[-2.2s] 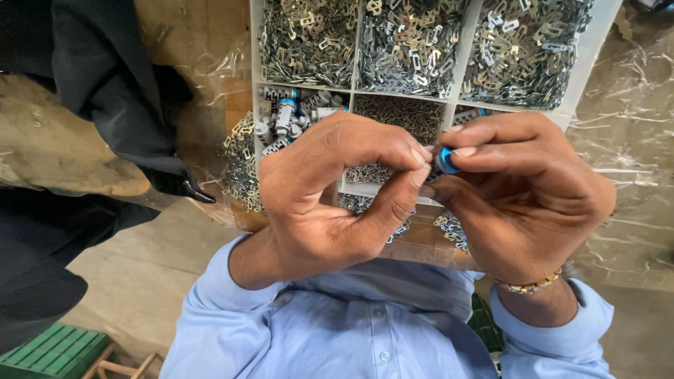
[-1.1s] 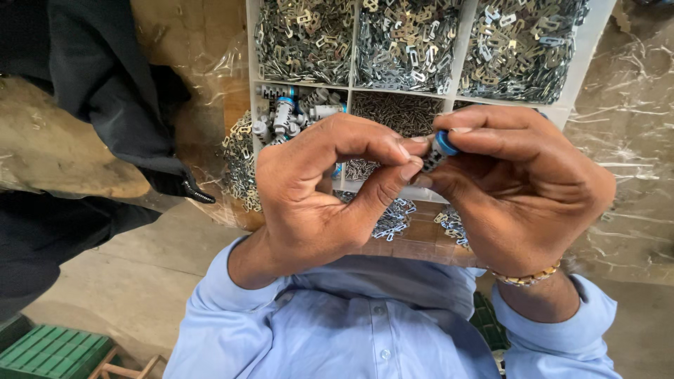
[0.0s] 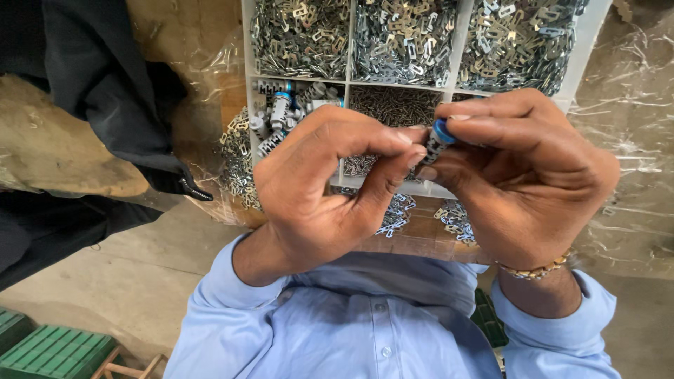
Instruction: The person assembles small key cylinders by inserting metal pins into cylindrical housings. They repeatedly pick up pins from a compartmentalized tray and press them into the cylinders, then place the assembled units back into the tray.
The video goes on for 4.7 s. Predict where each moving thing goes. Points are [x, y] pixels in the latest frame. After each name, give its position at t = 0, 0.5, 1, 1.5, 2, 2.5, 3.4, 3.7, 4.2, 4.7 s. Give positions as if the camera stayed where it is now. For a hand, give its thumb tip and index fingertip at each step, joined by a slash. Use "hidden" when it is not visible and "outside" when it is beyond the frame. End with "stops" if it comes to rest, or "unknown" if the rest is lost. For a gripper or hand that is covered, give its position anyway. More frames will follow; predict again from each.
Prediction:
grey lock cylinder with blue cap: [437, 141] [447, 126] [446, 130] [452, 123] [445, 131] [442, 140] [417, 151] [461, 127] [463, 137] [458, 133]
left hand: [416, 148]/[395, 142] [394, 123]/[393, 110] [425, 136]/[409, 121] [416, 146]/[407, 134] [426, 143]/[413, 132] [429, 139]/[416, 132] [400, 167]/[397, 151] [413, 135]/[406, 119] [435, 148]/[420, 130] [419, 127]/[412, 110]
right hand: [434, 148]/[458, 122] [436, 144]/[469, 97] [442, 141]/[465, 112] [443, 142]/[475, 99] [442, 143]/[464, 117] [422, 154]/[456, 128] [419, 158]/[430, 137] [443, 153]/[473, 100] [448, 145]/[485, 118] [446, 140]/[482, 111]

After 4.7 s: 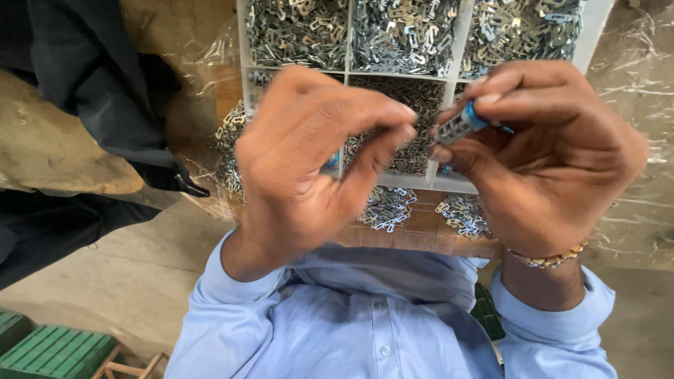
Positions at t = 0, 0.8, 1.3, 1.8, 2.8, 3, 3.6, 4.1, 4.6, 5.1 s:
grey lock cylinder with blue cap: [460, 124] [458, 105] [468, 285] [465, 252] [549, 263] [486, 285] [418, 289] [415, 270] [414, 280] [413, 290]
left hand: [421, 118]/[414, 100] [342, 121]/[342, 102] [609, 14]/[611, 9] [560, 185]/[578, 192] [364, 254]/[388, 241] [340, 244]/[355, 234] [336, 227]/[313, 190] [309, 227]/[301, 227] [402, 283]/[404, 281] [402, 292]/[401, 265]
right hand: [447, 132]/[485, 101] [448, 147]/[488, 89] [454, 295]/[484, 281] [450, 266]/[477, 250] [527, 278]/[571, 261] [471, 306]/[503, 280] [408, 304]/[421, 271] [403, 289]/[423, 253] [406, 297]/[421, 264] [408, 308]/[420, 280]

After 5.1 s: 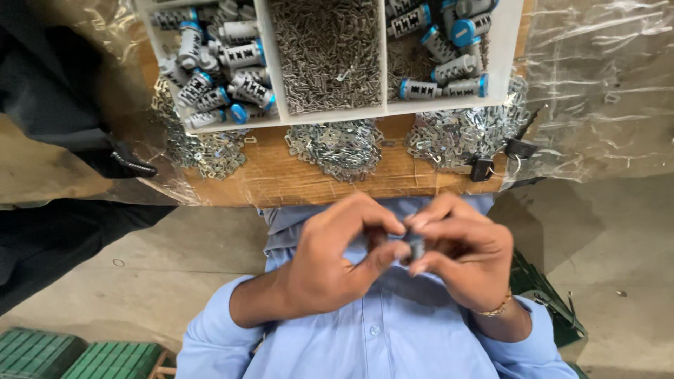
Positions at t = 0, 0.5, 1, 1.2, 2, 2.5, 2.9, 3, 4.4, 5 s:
grey lock cylinder with blue cap: [414, 245] [434, 245] [417, 233] [414, 234] [402, 228] [399, 231] [428, 243] [439, 242] [378, 257] [396, 237]
left hand: [400, 248]/[393, 219] [392, 205]/[396, 171] [397, 241]/[400, 231] [386, 260]/[395, 239] [272, 199]/[268, 202] [371, 245]/[383, 236] [396, 224]/[397, 193] [403, 205]/[401, 170] [359, 274]/[358, 239] [315, 202]/[287, 166]
right hand: [412, 265]/[420, 233] [429, 265]/[441, 231] [412, 252]/[423, 217] [405, 253]/[413, 221] [398, 245]/[406, 210] [399, 250]/[403, 217] [421, 261]/[432, 227] [431, 259]/[445, 224] [385, 275]/[381, 247] [396, 256]/[398, 223]

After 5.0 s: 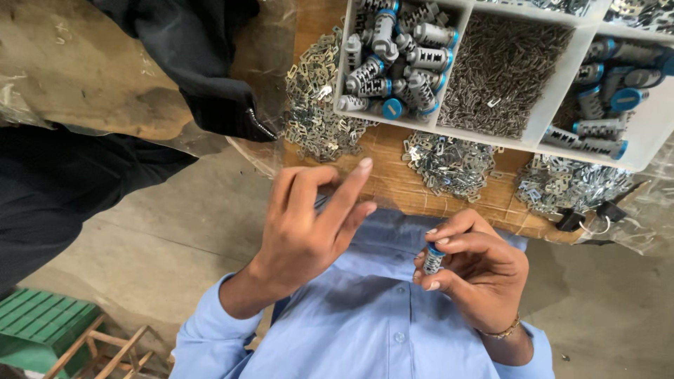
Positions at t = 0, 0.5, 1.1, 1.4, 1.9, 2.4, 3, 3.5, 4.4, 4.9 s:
grey lock cylinder with blue cap: [433, 259] [434, 251] [428, 272] [448, 270] [443, 254] [434, 253] [609, 301] [432, 256] hidden hidden
grey lock cylinder with blue cap: [629, 99] [629, 99] [629, 99] [629, 99] [629, 99] [629, 99] [629, 99] [629, 99] [639, 84] [573, 62]
black-headed keys on a ring: [590, 218] [590, 218] [590, 218] [590, 218] [590, 218] [590, 218] [596, 224] [403, 277] hidden hidden
left hand: [370, 204]/[362, 164] [362, 234]/[372, 226] [411, 259]/[422, 250] [393, 222]/[407, 214] [370, 217]/[370, 211] [412, 279]/[438, 267] [553, 232]/[560, 222] [394, 279]/[417, 268] [471, 74]/[469, 63] [521, 94]/[519, 74]
right hand: [427, 277]/[440, 246] [426, 268]/[443, 236] [424, 293]/[433, 257] [440, 284]/[458, 253] [433, 270]/[452, 237] [427, 267]/[440, 240] [609, 309]/[612, 291] [440, 262]/[436, 244] [625, 98]/[630, 78] [530, 91]/[567, 44]

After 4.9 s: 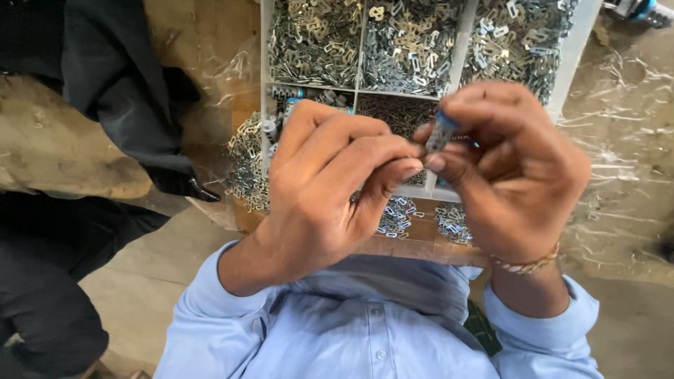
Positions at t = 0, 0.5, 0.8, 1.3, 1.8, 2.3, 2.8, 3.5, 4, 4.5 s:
grey lock cylinder with blue cap: [441, 132] [450, 150] [449, 156] [442, 157] [437, 156] [435, 157] [435, 164] [435, 173] [472, 130] [455, 151]
left hand: [417, 153]/[408, 140] [424, 160]/[418, 147] [425, 159]/[412, 143] [423, 164]/[402, 165] [418, 163]/[390, 165] [419, 165]/[388, 169] [419, 172]/[379, 180] [417, 184]/[373, 188] [407, 144]/[405, 131] [440, 162]/[430, 152]
right hand: [433, 145]/[454, 109] [442, 161]/[474, 131] [435, 170]/[470, 142] [426, 170]/[456, 151] [426, 168]/[451, 147] [424, 167]/[449, 152] [420, 171]/[454, 160] [418, 179]/[454, 172] [453, 152]/[494, 105] [433, 169]/[471, 144]

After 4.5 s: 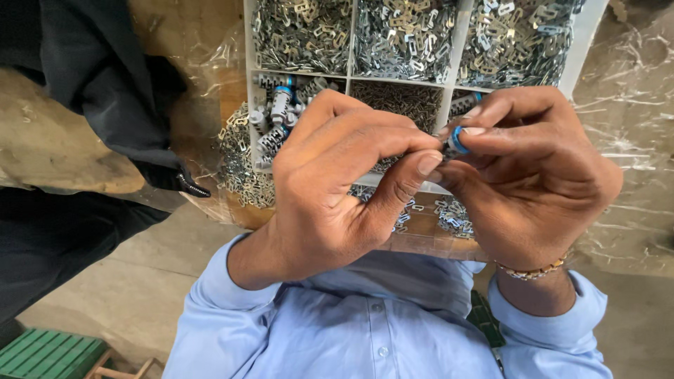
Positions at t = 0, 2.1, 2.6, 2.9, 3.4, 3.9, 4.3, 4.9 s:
grey lock cylinder with blue cap: [454, 142] [543, 282] [452, 279] [522, 265] [556, 234] [486, 306] [418, 298] [389, 297]
left hand: [438, 154]/[427, 143] [637, 139]/[626, 108] unknown
right hand: [432, 161]/[472, 134] [513, 292]/[559, 278] [443, 291]/[469, 270] [509, 281]/[546, 263] [531, 241]/[577, 227] [476, 327]/[513, 298] [408, 311]/[422, 284] [381, 314]/[392, 290]

